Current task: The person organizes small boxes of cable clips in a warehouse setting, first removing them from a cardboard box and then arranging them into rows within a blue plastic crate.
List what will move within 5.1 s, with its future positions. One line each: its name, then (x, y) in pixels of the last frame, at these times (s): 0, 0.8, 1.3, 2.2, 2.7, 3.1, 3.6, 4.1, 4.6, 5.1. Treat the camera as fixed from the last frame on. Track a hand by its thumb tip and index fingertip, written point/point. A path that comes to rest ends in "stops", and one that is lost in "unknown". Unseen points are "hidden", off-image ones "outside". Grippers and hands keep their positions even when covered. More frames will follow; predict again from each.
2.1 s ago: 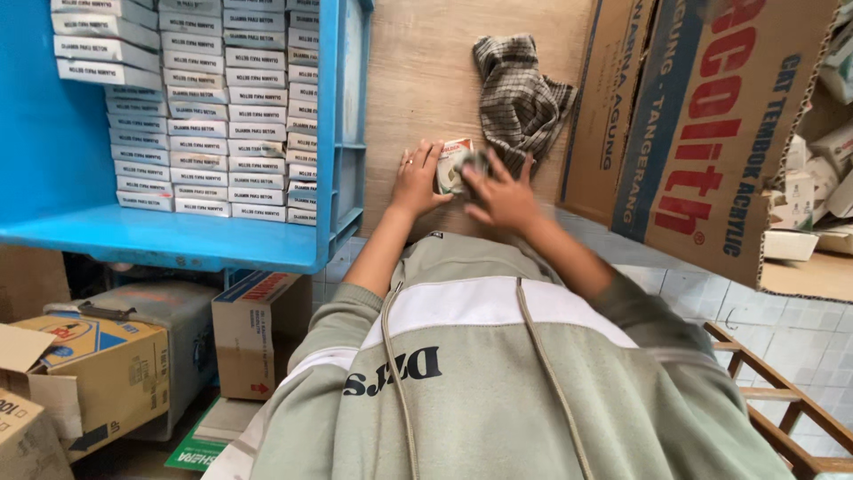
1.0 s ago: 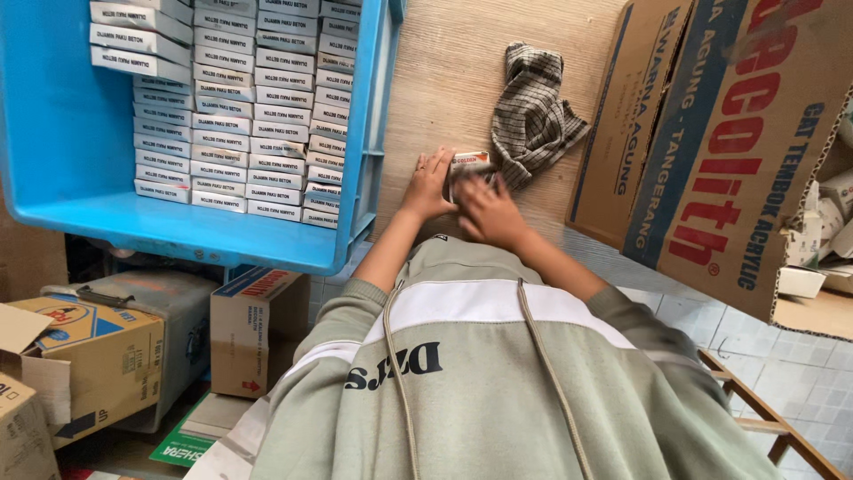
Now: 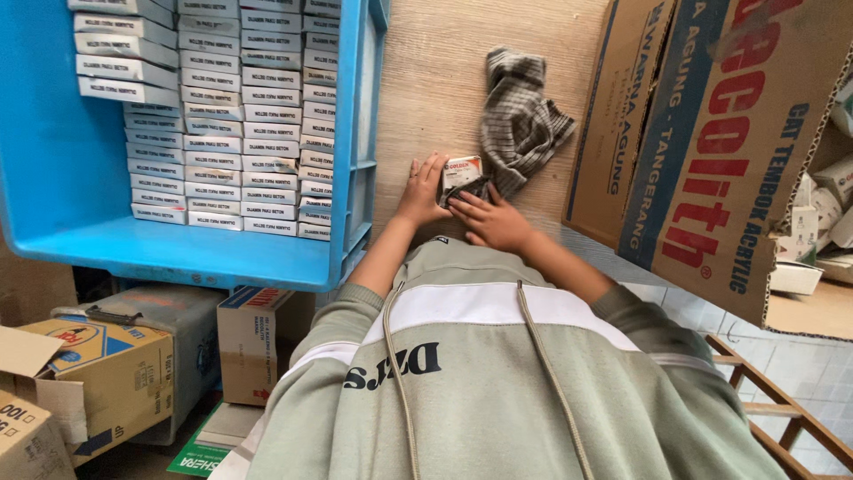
checkered cloth: (520, 123) (528, 104) (530, 103) (530, 102) (528, 101) (531, 110) stops
left hand: (460, 220)/(460, 147) (463, 219)/(461, 146) (464, 219)/(462, 147) (466, 219)/(461, 146) (466, 216)/(462, 144) (477, 216)/(486, 139) (481, 211)/(493, 140) stops
right hand: (455, 234)/(436, 207) (457, 220)/(446, 182) (456, 235)/(440, 200) (460, 227)/(442, 191) (482, 206)/(462, 175) (475, 199)/(468, 183) (462, 218)/(451, 187) (468, 210)/(457, 176) (465, 199)/(458, 160) (467, 187)/(455, 159)

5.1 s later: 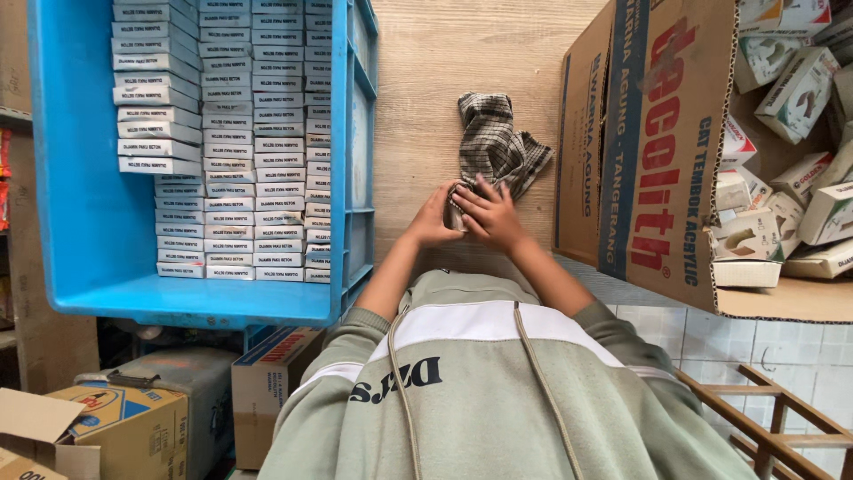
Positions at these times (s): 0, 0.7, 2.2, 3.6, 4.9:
left hand: (472, 242)/(472, 177) (457, 253)/(446, 180) (447, 247)/(438, 178) (461, 241)/(453, 173) (444, 247)/(439, 179)
right hand: (454, 220)/(440, 196) (488, 211)/(482, 199) (434, 252)/(418, 227) (457, 238)/(447, 221) (495, 208)/(487, 196)

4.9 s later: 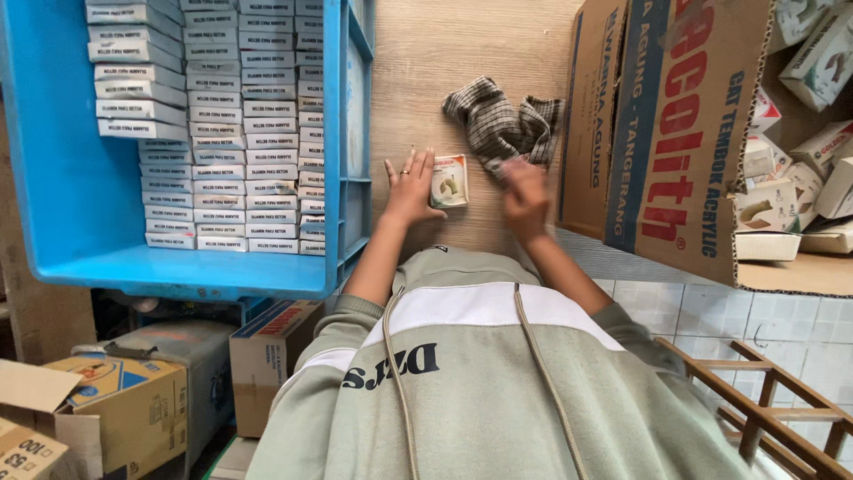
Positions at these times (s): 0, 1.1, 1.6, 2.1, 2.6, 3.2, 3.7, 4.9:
small white cable clip box: (449, 181) (449, 184) (453, 168) (273, 181) (104, 145) (123, 138) (116, 137) (128, 147)
left hand: (445, 220)/(440, 148) (448, 219)/(435, 158) (469, 214)/(419, 155) (296, 228)/(221, 192) (133, 195)/(99, 142) (121, 156)/(97, 130) (99, 141)/(91, 134) (256, 153)/(219, 68)
right hand: (500, 179)/(492, 165) (467, 229)/(452, 194) (469, 212)/(470, 179) (304, 221)/(292, 190) (108, 168)/(47, 153) (150, 177)/(83, 148) (119, 161)/(104, 154) (279, 135)/(220, 62)

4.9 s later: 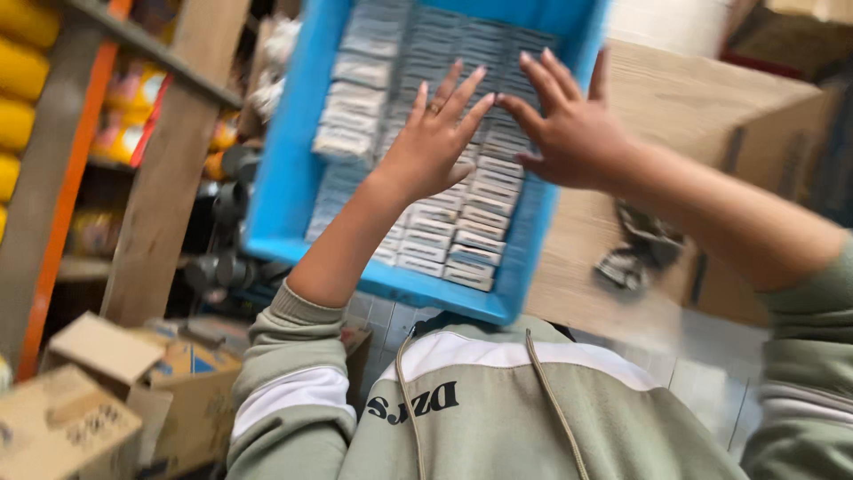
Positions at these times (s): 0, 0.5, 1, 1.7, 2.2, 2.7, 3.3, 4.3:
checkered cloth: (642, 247) (642, 247) (642, 247) (642, 247) (642, 247) (642, 247) (655, 198) (632, 201)
small white cable clip box: hidden hidden outside outside outside (704, 255) (576, 255) (574, 250)
left hand: (474, 178)/(494, 104) outside outside outside outside (666, 300)/(718, 216) (574, 287)/(578, 222) (567, 286)/(580, 224)
right hand: (522, 166)/(503, 99) outside outside outside outside (693, 315)/(752, 227) (623, 257)/(617, 239) (556, 300)/(549, 264)

